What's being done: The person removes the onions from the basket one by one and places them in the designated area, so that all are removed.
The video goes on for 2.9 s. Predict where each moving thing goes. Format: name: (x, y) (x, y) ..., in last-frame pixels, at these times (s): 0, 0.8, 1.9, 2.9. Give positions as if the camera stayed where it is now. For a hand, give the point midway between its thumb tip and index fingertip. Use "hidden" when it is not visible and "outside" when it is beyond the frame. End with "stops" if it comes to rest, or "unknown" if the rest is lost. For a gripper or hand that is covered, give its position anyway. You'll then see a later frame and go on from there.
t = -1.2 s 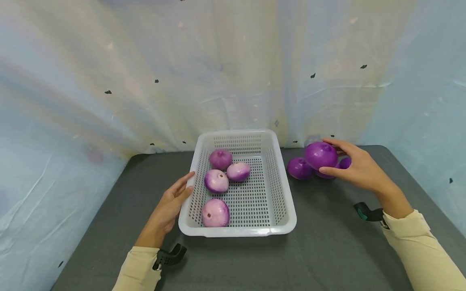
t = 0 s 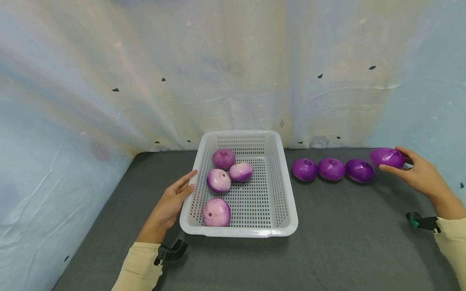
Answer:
purple onion: (387, 159) (387, 170) stops
right hand: (390, 157) (389, 168) (362, 151) (251, 169)

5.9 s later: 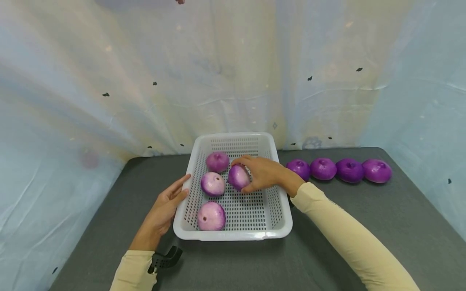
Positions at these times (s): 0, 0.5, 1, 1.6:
purple onion with pale underside: (240, 178) (239, 176) (240, 173) (245, 161)
right hand: (234, 179) (236, 177) (234, 174) (239, 161)

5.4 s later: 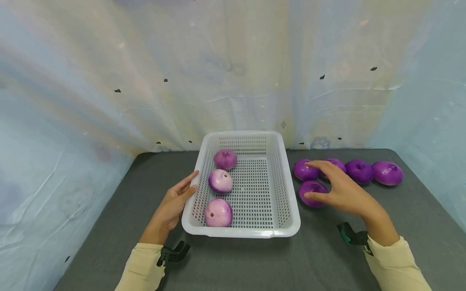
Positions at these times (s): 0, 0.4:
right hand: (302, 180) (266, 154)

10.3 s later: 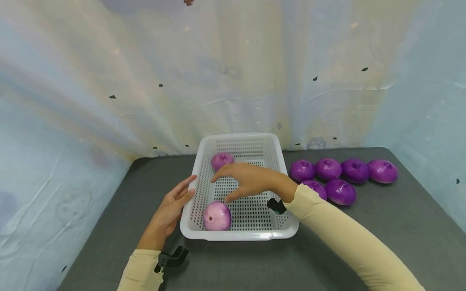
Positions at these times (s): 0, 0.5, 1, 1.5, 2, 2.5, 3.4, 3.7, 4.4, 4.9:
purple onion with pale pink underside: (217, 217) (217, 217) (217, 217) (218, 216) (222, 208) (223, 200) (229, 177) stops
right hand: (215, 193) (211, 215) (214, 218) (215, 217) (219, 208) (219, 201) (224, 177) stops

